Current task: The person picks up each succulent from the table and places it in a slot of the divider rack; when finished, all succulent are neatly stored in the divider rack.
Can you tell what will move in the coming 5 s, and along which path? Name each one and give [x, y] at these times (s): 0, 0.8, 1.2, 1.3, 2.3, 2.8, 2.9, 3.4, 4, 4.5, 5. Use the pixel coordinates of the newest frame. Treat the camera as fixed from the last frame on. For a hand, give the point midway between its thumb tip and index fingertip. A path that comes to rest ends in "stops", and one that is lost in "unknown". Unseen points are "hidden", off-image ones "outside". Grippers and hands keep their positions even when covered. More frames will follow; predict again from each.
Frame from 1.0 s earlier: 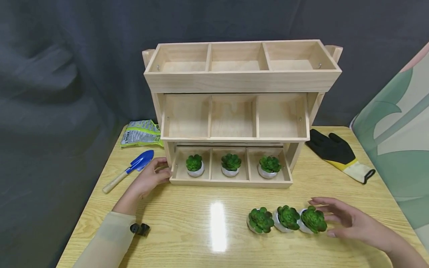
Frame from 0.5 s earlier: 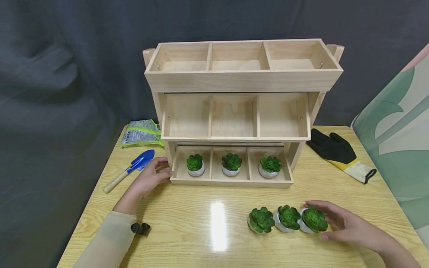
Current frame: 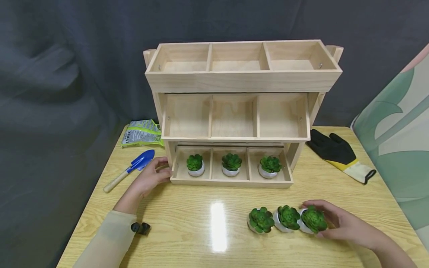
small green succulent in white pot: [312, 220] [313, 220] [315, 216] [315, 215] [273, 175] [244, 153] [234, 145] [204, 125] [184, 117] [181, 119] [179, 122]
right hand: [315, 217] [314, 219] [317, 216] [317, 214] [276, 177] [246, 155] [237, 149] [208, 128] [190, 119] [186, 121] [184, 123]

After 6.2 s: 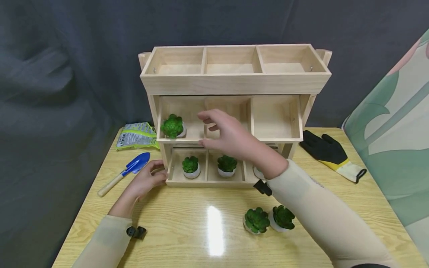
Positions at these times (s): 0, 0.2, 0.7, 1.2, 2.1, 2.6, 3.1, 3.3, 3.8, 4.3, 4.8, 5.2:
small green succulent in white pot: [282, 219] [282, 219] [282, 219] [282, 219] [282, 219] [282, 219] [282, 219] [282, 219] [282, 219] [282, 219] [283, 216] [286, 210]
right hand: [204, 129] [213, 137] [248, 155] [271, 166] [296, 189] [295, 206] [293, 214] [292, 215] [286, 218] [286, 218] [289, 216] [291, 211]

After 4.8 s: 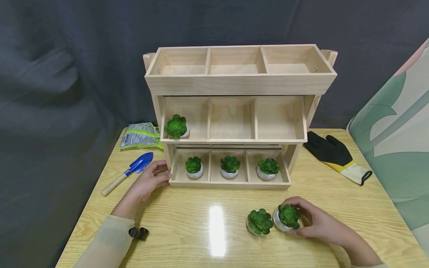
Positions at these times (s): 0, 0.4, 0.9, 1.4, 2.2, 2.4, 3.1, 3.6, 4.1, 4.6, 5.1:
small green succulent in white pot: [287, 218] [290, 212] [289, 198] [282, 186] [260, 156] [255, 150] [236, 124] [228, 117] [223, 120] [221, 123] [222, 125]
right hand: [292, 218] [295, 213] [293, 199] [287, 188] [266, 158] [260, 153] [243, 125] [234, 119] [230, 120] [228, 124] [228, 126]

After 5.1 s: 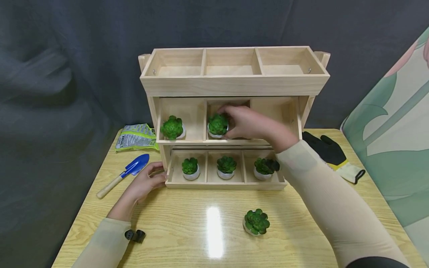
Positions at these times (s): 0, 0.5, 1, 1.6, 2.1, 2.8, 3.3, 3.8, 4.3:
right hand: [224, 127] [228, 127] [234, 126] [245, 131] [256, 160] [268, 194] [270, 211] [269, 215] [266, 217]

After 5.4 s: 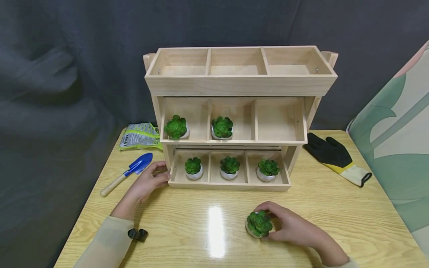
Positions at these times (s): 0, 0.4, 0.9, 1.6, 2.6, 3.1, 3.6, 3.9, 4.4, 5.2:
small green succulent in pale pot: [259, 224] [258, 224] [258, 224] [265, 207] [278, 172] [281, 154] [279, 136] [277, 127] [275, 121] [270, 124]
right hand: [263, 225] [263, 226] [263, 225] [269, 208] [284, 174] [287, 157] [286, 138] [283, 130] [281, 123] [276, 125]

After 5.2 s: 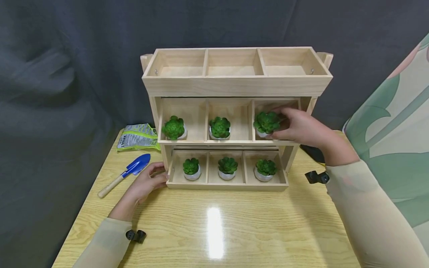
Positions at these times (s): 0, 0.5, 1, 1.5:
right hand: [273, 125] [274, 126] [278, 127] [285, 128]

